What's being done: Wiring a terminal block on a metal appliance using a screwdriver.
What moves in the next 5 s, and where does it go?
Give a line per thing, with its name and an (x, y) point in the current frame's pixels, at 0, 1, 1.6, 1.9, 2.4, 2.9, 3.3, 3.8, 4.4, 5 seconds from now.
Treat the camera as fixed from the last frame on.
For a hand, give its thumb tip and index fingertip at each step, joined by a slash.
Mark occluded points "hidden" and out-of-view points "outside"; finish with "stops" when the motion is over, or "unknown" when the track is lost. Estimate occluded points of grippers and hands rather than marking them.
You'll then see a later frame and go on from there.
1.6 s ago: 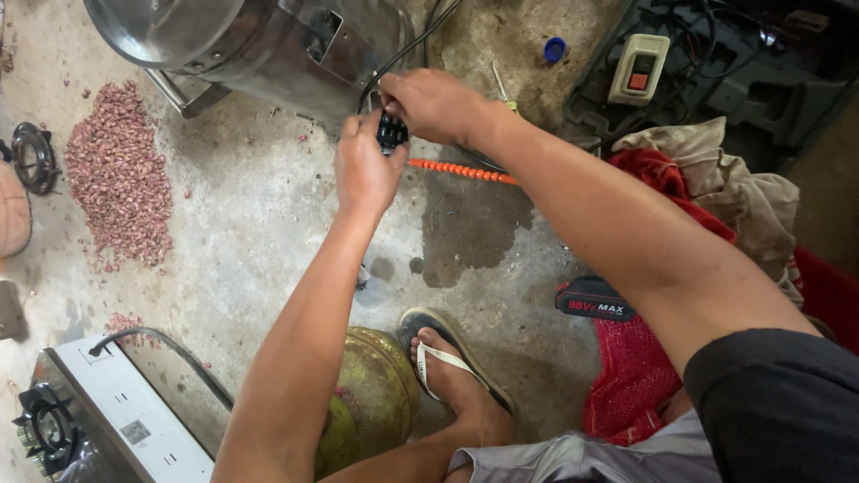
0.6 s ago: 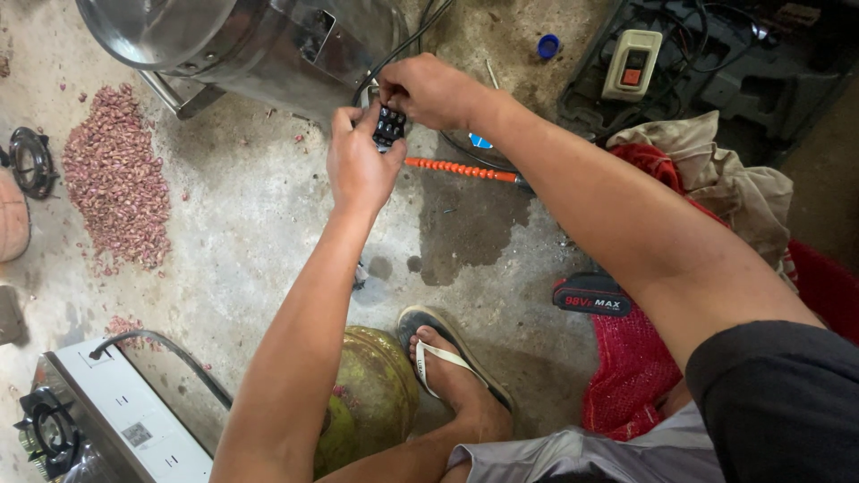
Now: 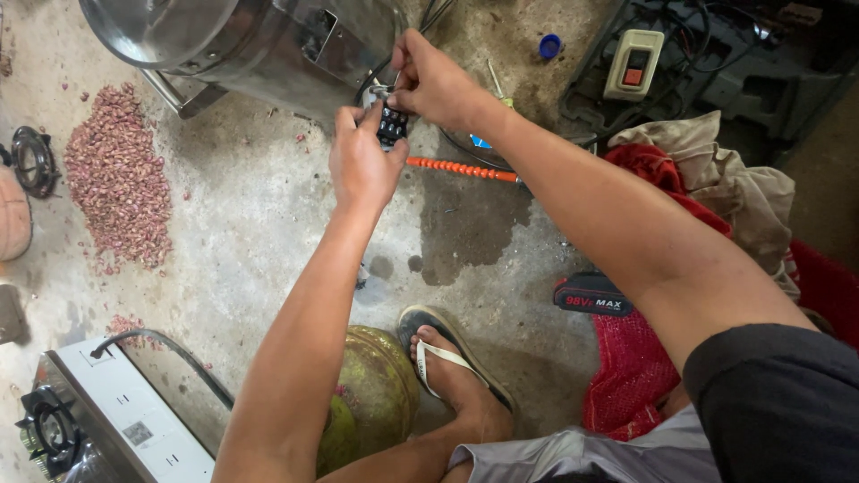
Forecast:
black power cable: (388, 62) (402, 49) (397, 54) (393, 59) (422, 36) (420, 35) (422, 35) (422, 37) (409, 42) (387, 64)
left hand: (399, 146)/(380, 107) (400, 144)/(384, 109) (401, 141)/(382, 109) (400, 142)/(382, 110) (402, 145)/(386, 115) (403, 147)/(382, 124) (405, 148)/(383, 121) (405, 151)/(381, 136) (408, 149)/(383, 135) (405, 143)/(384, 124)
right hand: (397, 102)/(401, 68) (407, 103)/(388, 98) (400, 102)/(395, 100) (405, 104)/(394, 100) (393, 100)/(393, 96) (399, 103)/(388, 97) (398, 106)/(391, 102) (393, 109)/(395, 110) (399, 108)/(388, 107) (410, 126)/(405, 111)

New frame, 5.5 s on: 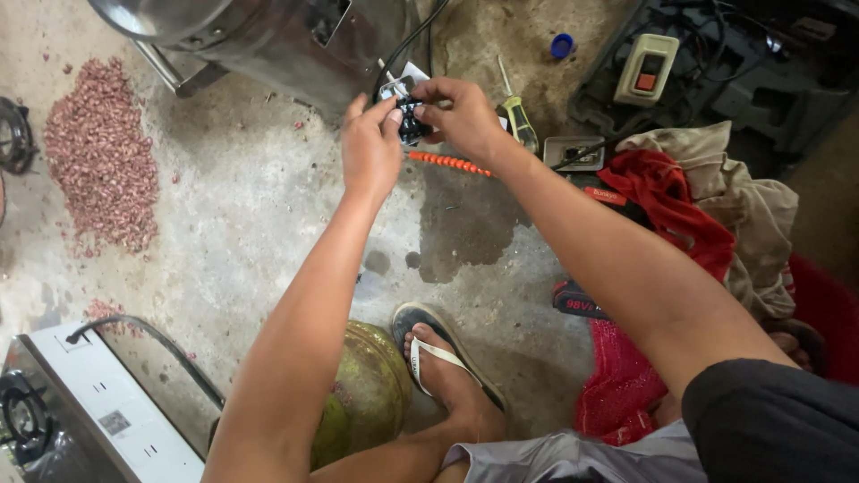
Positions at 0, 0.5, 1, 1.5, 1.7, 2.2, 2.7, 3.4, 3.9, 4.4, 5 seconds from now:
left hand: (395, 117)/(394, 102) (397, 119)/(396, 97) (401, 123)/(396, 100) (400, 129)/(393, 103) (400, 130)/(391, 104) (395, 126)/(393, 108) (392, 133)/(392, 111) (392, 130)/(390, 108) (389, 128)/(391, 107) (393, 129)/(377, 110) (397, 129)/(372, 103)
right hand: (421, 114)/(413, 101) (418, 113)/(407, 100) (411, 100)/(408, 107) (408, 100)/(404, 105) (408, 103)/(405, 107) (401, 103)/(398, 109) (404, 104)/(403, 109) (405, 102)/(409, 104) (405, 103)/(407, 105) (407, 104)/(405, 105) (409, 92)/(404, 99)

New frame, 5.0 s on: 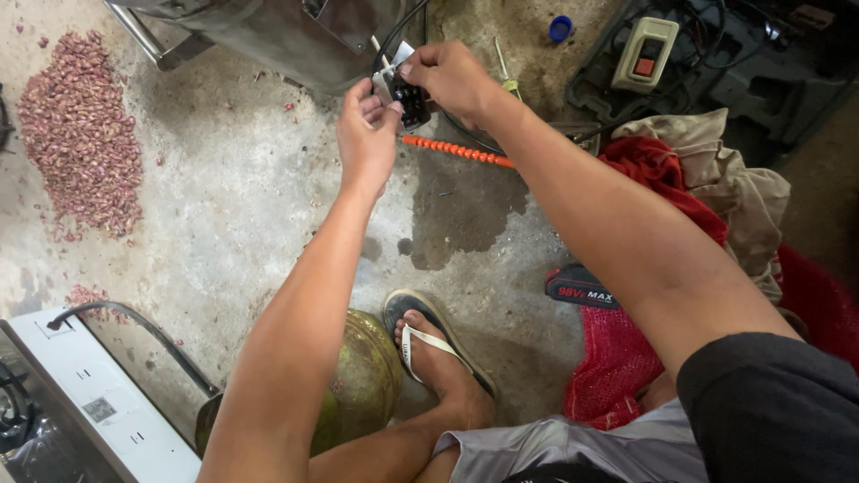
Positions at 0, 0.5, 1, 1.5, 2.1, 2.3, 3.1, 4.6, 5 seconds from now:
yellow and black screwdriver: (510, 87) (510, 87) (510, 87) (510, 87) (511, 87) (501, 66) (468, 110) (444, 110) (444, 112)
left hand: (396, 110)/(370, 83) (395, 109)/(376, 84) (396, 109)/(375, 82) (393, 107)/(373, 82) (392, 110)/(371, 75) (397, 108)/(377, 67) (404, 104)/(391, 62) (397, 99)/(403, 88) (398, 101)/(405, 90)
right hand: (409, 72)/(404, 79) (406, 81)/(402, 85) (403, 81)/(405, 89) (403, 83)/(402, 87) (510, 106)/(527, 97) (510, 72)/(524, 71) (474, 121)/(473, 98) (443, 119)/(462, 126) (442, 117)/(461, 125)

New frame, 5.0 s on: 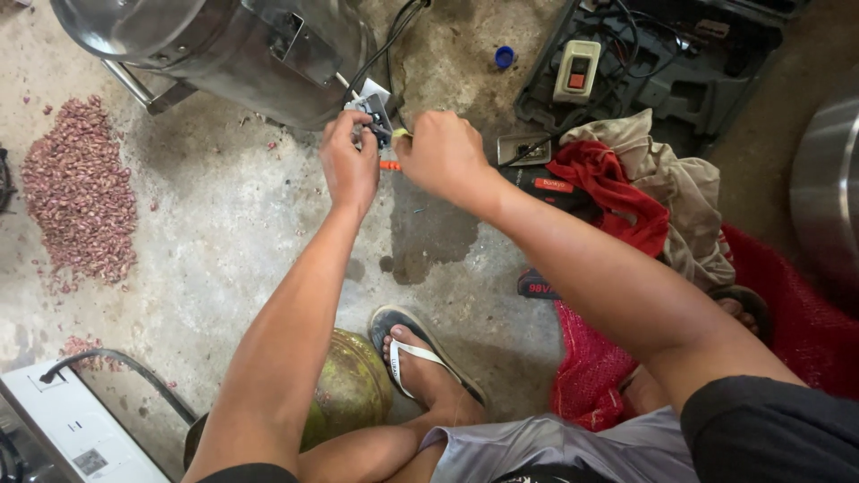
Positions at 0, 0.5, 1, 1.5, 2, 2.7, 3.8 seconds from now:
yellow and black screwdriver: (403, 136) (393, 134) (394, 148) (386, 143) (391, 146) (395, 154) (399, 159)
left hand: (367, 133)/(372, 122) (360, 136)/(334, 115) (362, 140)/(349, 115) stops
right hand: (406, 143)/(425, 149) (406, 147)/(413, 144) (404, 171)/(412, 150) (400, 153)/(400, 149) (397, 162)/(408, 144) (387, 162)/(398, 173) (397, 138)/(394, 165)

